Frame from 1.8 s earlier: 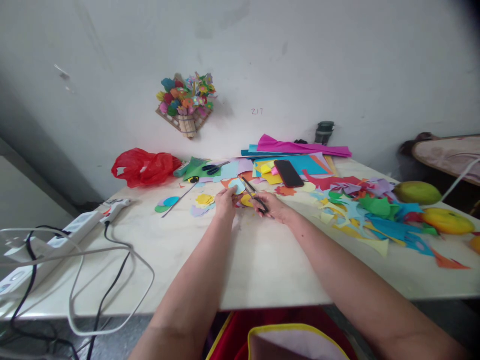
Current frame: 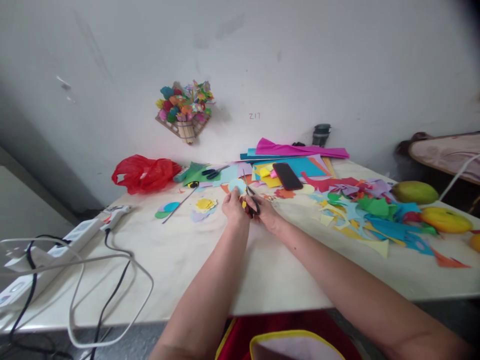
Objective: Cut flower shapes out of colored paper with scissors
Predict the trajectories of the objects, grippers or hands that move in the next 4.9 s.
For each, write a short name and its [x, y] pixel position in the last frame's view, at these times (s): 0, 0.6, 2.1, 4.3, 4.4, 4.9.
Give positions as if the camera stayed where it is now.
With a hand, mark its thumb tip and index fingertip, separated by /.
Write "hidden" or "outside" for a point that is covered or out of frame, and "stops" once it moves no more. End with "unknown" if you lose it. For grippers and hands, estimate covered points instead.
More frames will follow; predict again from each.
black-handled scissors: [250, 197] [267, 185] [247, 206] [247, 204] [249, 204] [266, 206]
light blue paper flower cutout: [237, 187] [253, 196] [235, 188] stops
left hand: [237, 187]/[237, 195] [253, 196]/[248, 200] [236, 189]/[235, 195] [235, 190]/[235, 191] stops
right hand: [243, 196]/[245, 203] [256, 193]/[262, 187] [237, 204]/[245, 210] [238, 206]/[245, 211] [241, 206]/[248, 212] [262, 215]/[271, 216]

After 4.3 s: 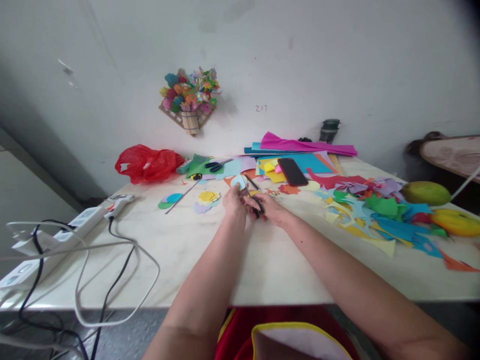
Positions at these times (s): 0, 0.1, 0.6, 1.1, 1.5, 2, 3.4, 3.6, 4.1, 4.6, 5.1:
black-handled scissors: [251, 198] [253, 198] [270, 201] [272, 203] [272, 204] [271, 204] [269, 204] [269, 203] [270, 207] [284, 202] [283, 205]
light blue paper flower cutout: [239, 182] [238, 182] [241, 183] [246, 189] [248, 189] [248, 190] [247, 188] [247, 188] [245, 186] [244, 190] [246, 194]
left hand: [239, 183]/[239, 184] [238, 183]/[237, 184] [240, 183]/[238, 183] [245, 187]/[242, 188] [247, 188]/[243, 190] [247, 189]/[244, 190] [247, 188]/[242, 189] [248, 188]/[243, 189] [244, 186]/[241, 187] [243, 189]/[240, 190] [246, 194]/[242, 195]
right hand: [242, 199]/[249, 205] [245, 199]/[252, 206] [266, 210]/[275, 211] [269, 214]/[275, 213] [268, 214]/[273, 212] [266, 216]/[272, 213] [265, 215]/[270, 211] [264, 215]/[270, 211] [266, 219]/[272, 215] [282, 212]/[284, 212] [281, 217]/[282, 214]

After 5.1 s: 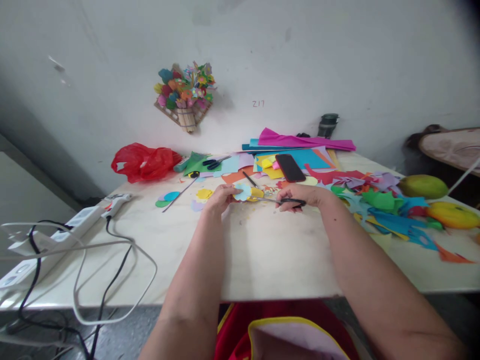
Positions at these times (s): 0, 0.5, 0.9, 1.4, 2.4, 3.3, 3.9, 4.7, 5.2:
black-handled scissors: [279, 201] [277, 203] [275, 204] [275, 204] [274, 203] [273, 204] [273, 203] [273, 204] [277, 177]
left hand: [243, 191]/[238, 192] [246, 194]/[240, 194] [246, 195]/[240, 194] [247, 194]/[241, 195] [245, 194]/[240, 194] [247, 195]/[242, 194] [247, 193]/[241, 194] [244, 191]/[238, 191] [241, 181]/[237, 181]
right hand: [277, 213]/[279, 210] [277, 217]/[277, 212] [276, 218]/[275, 212] [274, 217]/[275, 212] [274, 216]/[274, 211] [272, 216]/[274, 211] [271, 216]/[273, 210] [272, 217]/[274, 211] [269, 187]/[272, 182]

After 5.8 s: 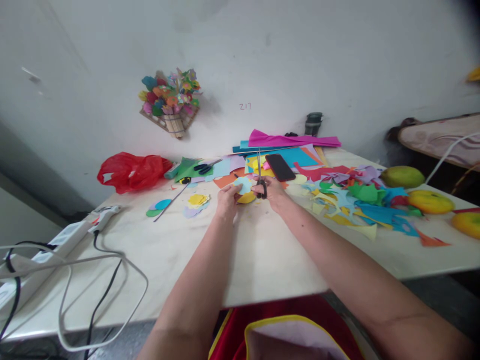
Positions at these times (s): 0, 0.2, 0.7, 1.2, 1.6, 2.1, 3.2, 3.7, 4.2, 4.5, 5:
black-handled scissors: [260, 179] [260, 179] [263, 178] [261, 183] [260, 189] [260, 191] stops
right hand: [249, 187]/[255, 180] [249, 186]/[255, 179] [252, 184]/[257, 178] [251, 189]/[256, 186] [254, 195]/[262, 199] [252, 199]/[260, 201] [249, 198]/[258, 201] stops

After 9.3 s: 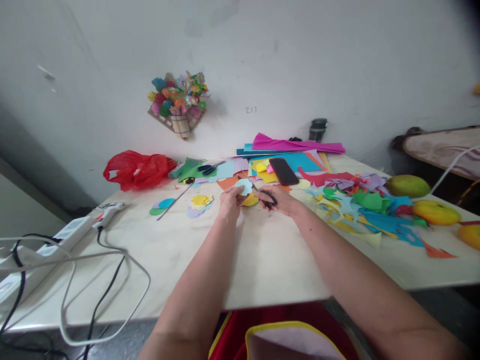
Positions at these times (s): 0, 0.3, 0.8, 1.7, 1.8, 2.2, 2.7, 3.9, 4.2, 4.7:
black-handled scissors: [259, 192] [258, 192] [252, 193] [252, 193] [252, 193] [254, 193] [255, 193] [263, 184] stops
light blue paper flower cutout: [245, 187] [245, 186] [244, 185] [244, 185] [243, 185] [243, 186] [243, 187] [257, 202] [254, 199] [252, 192]
left hand: [245, 186]/[239, 189] [245, 186]/[241, 190] [245, 187]/[244, 192] [244, 187]/[243, 192] [244, 187]/[243, 192] [244, 187]/[241, 192] [243, 187]/[239, 192] [259, 202]/[255, 202] [257, 198]/[254, 197] [255, 194]/[251, 194]
right hand: [252, 195]/[260, 200] [251, 192]/[257, 198] [247, 191]/[253, 198] [245, 194]/[252, 198] [246, 195]/[252, 198] [245, 196]/[253, 198] [245, 198]/[253, 196] [259, 196]/[258, 185] stops

